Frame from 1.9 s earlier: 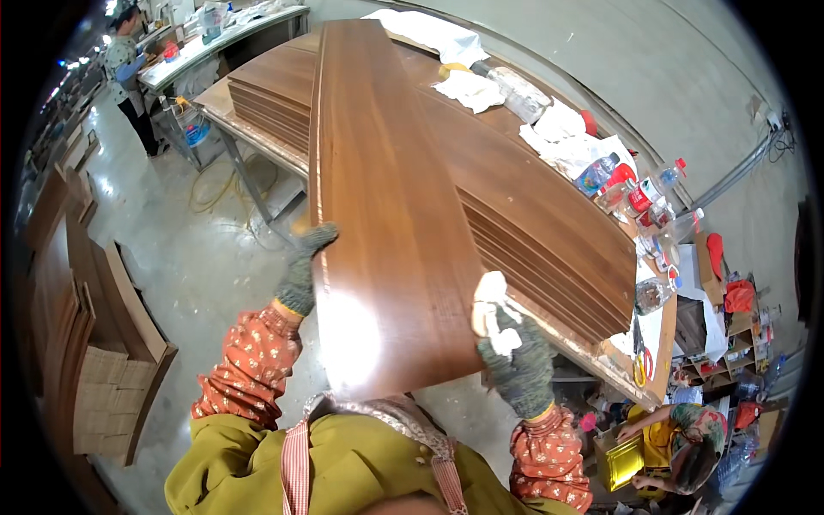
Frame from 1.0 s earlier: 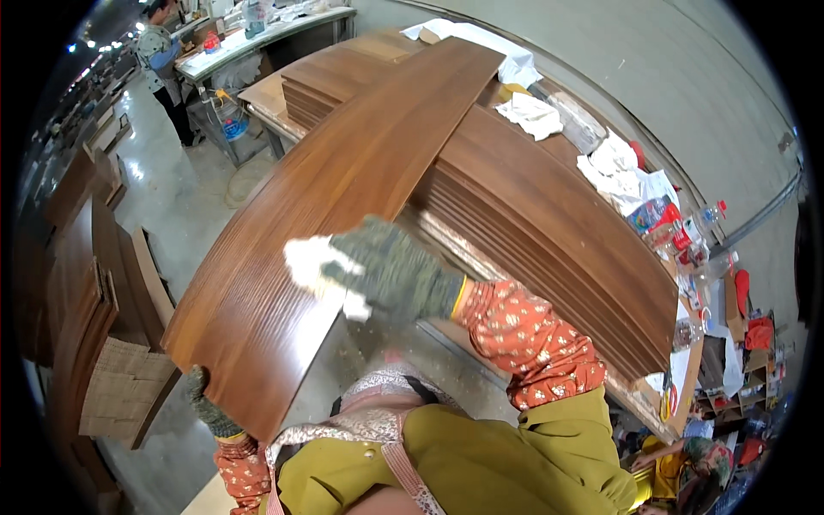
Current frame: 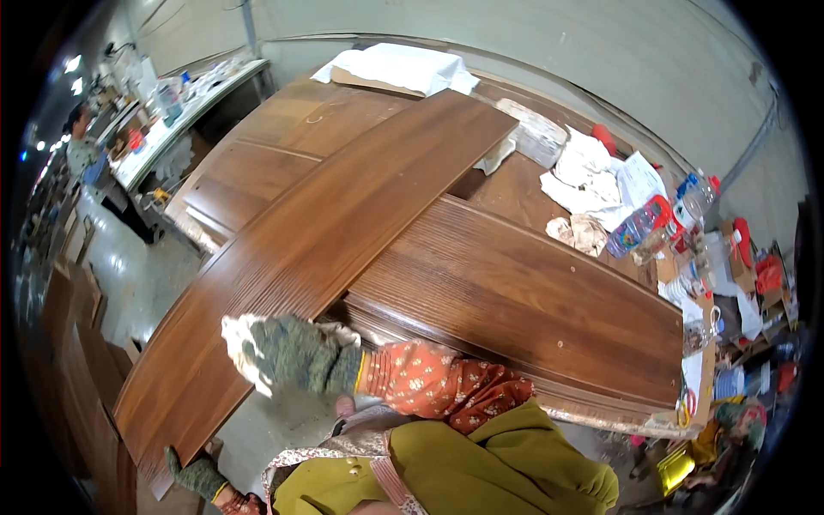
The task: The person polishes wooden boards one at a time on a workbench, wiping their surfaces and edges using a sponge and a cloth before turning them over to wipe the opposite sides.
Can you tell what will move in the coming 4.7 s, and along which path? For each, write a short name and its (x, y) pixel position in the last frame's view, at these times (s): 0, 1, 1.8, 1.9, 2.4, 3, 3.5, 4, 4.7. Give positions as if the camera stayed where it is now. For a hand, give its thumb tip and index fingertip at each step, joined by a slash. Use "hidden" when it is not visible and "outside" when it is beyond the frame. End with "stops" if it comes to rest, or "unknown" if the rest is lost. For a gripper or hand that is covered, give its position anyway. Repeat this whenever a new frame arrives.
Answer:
long brown wooden board: (315, 245) (458, 281) (513, 309) (578, 332) stops
white wiping cloth: (251, 348) (455, 325) (441, 330) (378, 321) (477, 333) (660, 433) (714, 405) (649, 360) (649, 360)
pale yellow sponge block: hidden hidden hidden hidden hidden (688, 326) (688, 326) (688, 326) (648, 303)
left hand: (177, 443)/(167, 437) (200, 218)/(206, 210) (237, 199)/(228, 192) (313, 206)/(312, 192) (561, 274)/(568, 249) (541, 270)/(556, 251) (537, 272)/(553, 253) (500, 240)/(500, 228) (508, 245)/(507, 236)
right hand: (284, 345)/(255, 324) (446, 357)/(455, 326) (442, 356)/(475, 337) (390, 379)/(422, 351) (480, 378)/(512, 357) (655, 436)/(663, 433) (701, 409)/(719, 411) (682, 328)/(685, 316) (637, 300)/(632, 305)

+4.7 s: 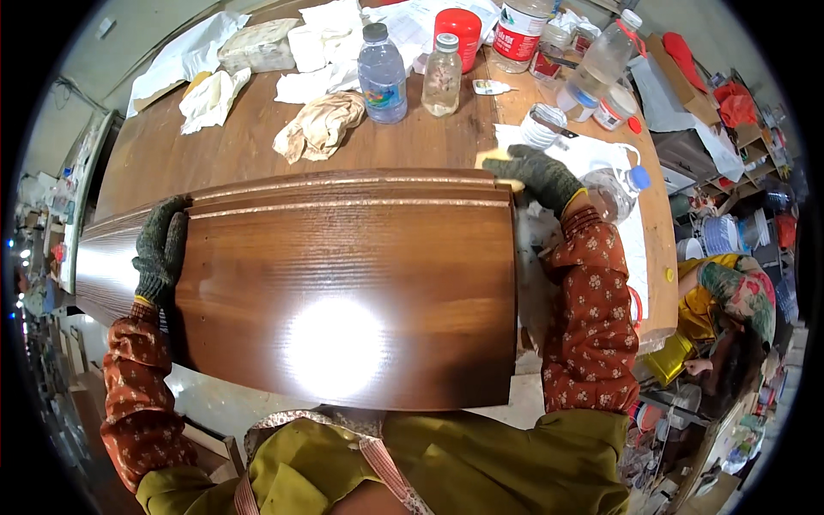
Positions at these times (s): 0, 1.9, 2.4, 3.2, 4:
pale yellow sponge block: (497, 165) (582, 430) (554, 482) (274, 475) (302, 462)
left hand: (179, 214)/(184, 201) (153, 301)/(144, 284) (190, 336)/(169, 316) (223, 429)/(217, 421) (286, 399)/(288, 393)
right hand: (488, 163)/(500, 170) (592, 386)/(593, 329) (545, 428)/(596, 355) (356, 404)/(275, 411) (432, 411)/(353, 410)

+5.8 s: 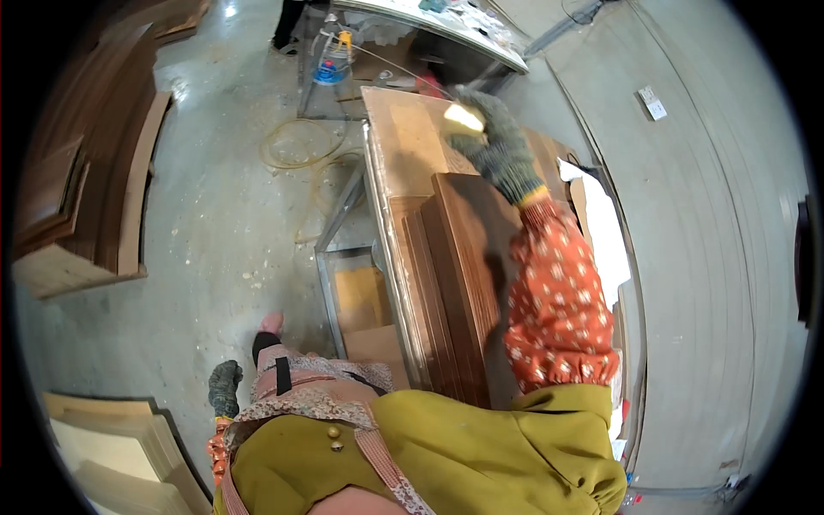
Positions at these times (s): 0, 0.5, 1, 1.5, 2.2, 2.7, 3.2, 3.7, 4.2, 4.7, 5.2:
long brown wooden board: (496, 303) (496, 303) (514, 347) (517, 382) (522, 390) (482, 375) (471, 389) (530, 391) (581, 343) (594, 479) (587, 485)
pale yellow sponge block: (463, 120) (501, 294) (542, 469) (530, 454) (525, 457) (536, 470) (544, 456) outside (681, 449) (738, 376) (711, 405)
left hand: (228, 363)/(232, 361) (260, 183)/(265, 182) (430, 214)/(441, 191) (379, 143)/(397, 135) (400, 127)/(412, 125) (484, 156)/(490, 159) (501, 124)/(493, 130) (517, 55)/(531, 45) (545, 79)/(563, 69) (590, 104)/(609, 90) (623, 198)/(637, 196)
right hand: (448, 138)/(460, 93) (488, 312)/(522, 270) (548, 458)/(564, 474) (517, 451)/(557, 478) (510, 456)/(551, 474) (537, 471)/(558, 486) (546, 449)/(563, 472) (592, 507)/outside (676, 449)/(705, 476) (713, 370)/(766, 360) (692, 390)/(743, 398)

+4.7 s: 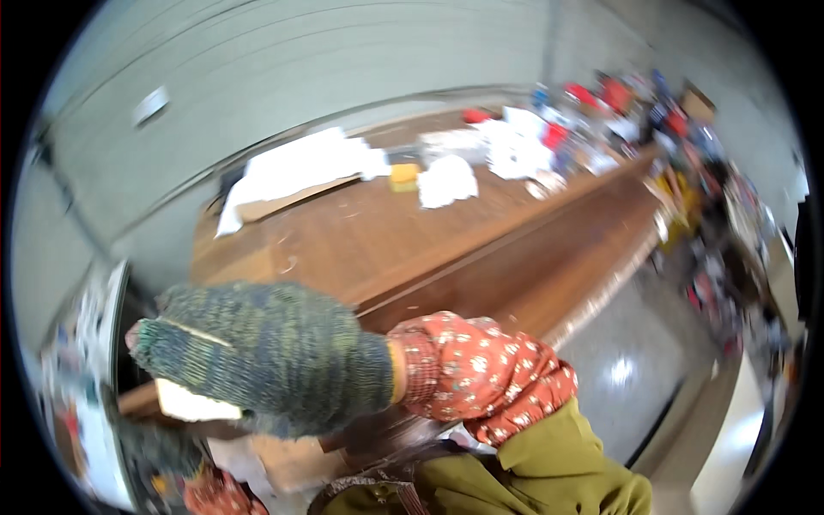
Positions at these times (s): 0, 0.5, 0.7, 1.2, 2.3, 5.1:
long brown wooden board: (451, 277) (471, 248) (455, 222) (439, 245) (429, 302) (360, 331)
pale yellow sponge block: (197, 397) (268, 293) (289, 283) (532, 170) (625, 195) hidden
left hand: (134, 387)/(117, 368) (176, 331)/(170, 308) (241, 277)/(230, 256) (273, 269)/(263, 259) (289, 277)/(302, 257) (333, 341)/(313, 341)
right hand: (214, 404)/(161, 323) (257, 346)/(239, 239) (316, 287)/(289, 249) (516, 177)/(548, 149) (619, 192)/(628, 190) (477, 205)/(464, 191)

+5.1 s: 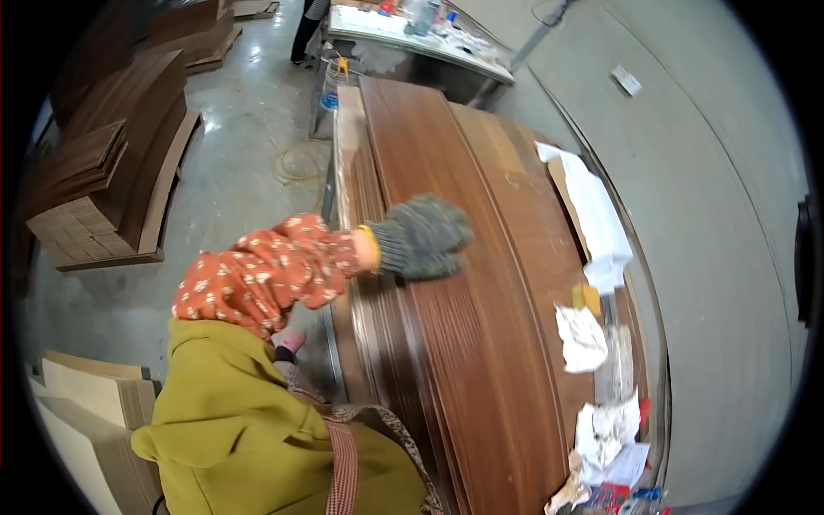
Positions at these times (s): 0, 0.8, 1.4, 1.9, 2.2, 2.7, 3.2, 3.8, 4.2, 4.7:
long brown wooden board: (463, 309) (437, 196) (422, 184) (434, 158) (434, 158) (462, 421) (465, 444) (458, 439) (451, 375) (443, 331)
white wiping cloth: hidden (404, 98) (371, 96) (369, 165) (398, 270) outside outside outside hidden hidden
left hand: (458, 272)/(461, 249) (448, 297)/(476, 290) (433, 275)/(453, 262) (332, 190)/(349, 174) (373, 124)/(387, 120) (488, 273)/(515, 273) (526, 344)/(539, 332) (507, 347)/(530, 333) (393, 285)/(433, 259) (359, 268)/(406, 269)
right hand: (561, 463)/(580, 449) (408, 92)/(411, 88) (371, 106)/(370, 87) (373, 205)/(375, 166) (393, 324)/(418, 278) outside outside outside outside (433, 467)/(487, 426)

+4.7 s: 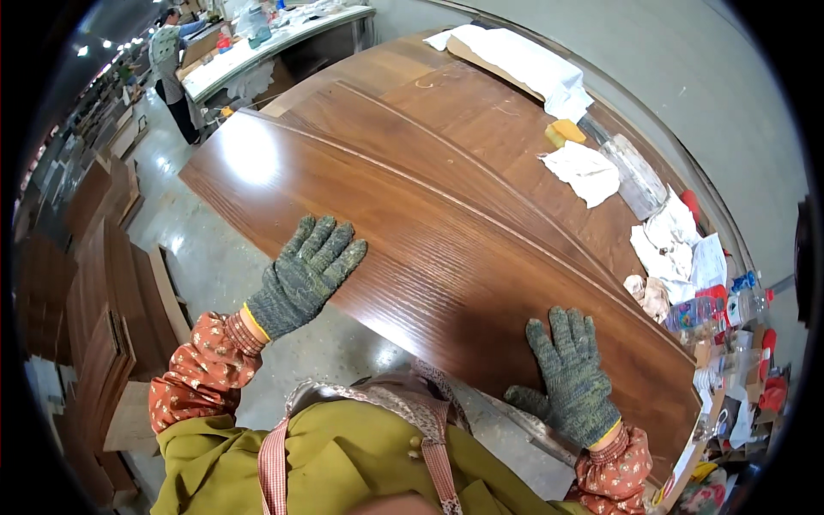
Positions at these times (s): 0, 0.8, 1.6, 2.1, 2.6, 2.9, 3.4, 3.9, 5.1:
long brown wooden board: (431, 270) (491, 324) (455, 320) (445, 328) (437, 333) (461, 329) (445, 266) (422, 253) (555, 254)
white wiping cloth: hidden hidden (706, 410) (745, 381) (656, 317) (657, 309) (657, 309) (657, 309) hidden
pale yellow sponge block: hidden hidden (696, 400) (696, 400) (684, 373) (679, 374) (669, 369) (645, 357) (294, 40)
left hand: (324, 275)/(357, 246) (279, 246)/(320, 222) (269, 211)/(284, 177) unknown
right hand: (508, 398)/(533, 328) (599, 345)/(621, 322) (684, 428)/(689, 433) (737, 396)/(735, 399) (678, 367)/(682, 373) (671, 381)/(672, 380) (731, 365)/(735, 362) (671, 387)/(654, 356) (326, 96)/(327, 27)

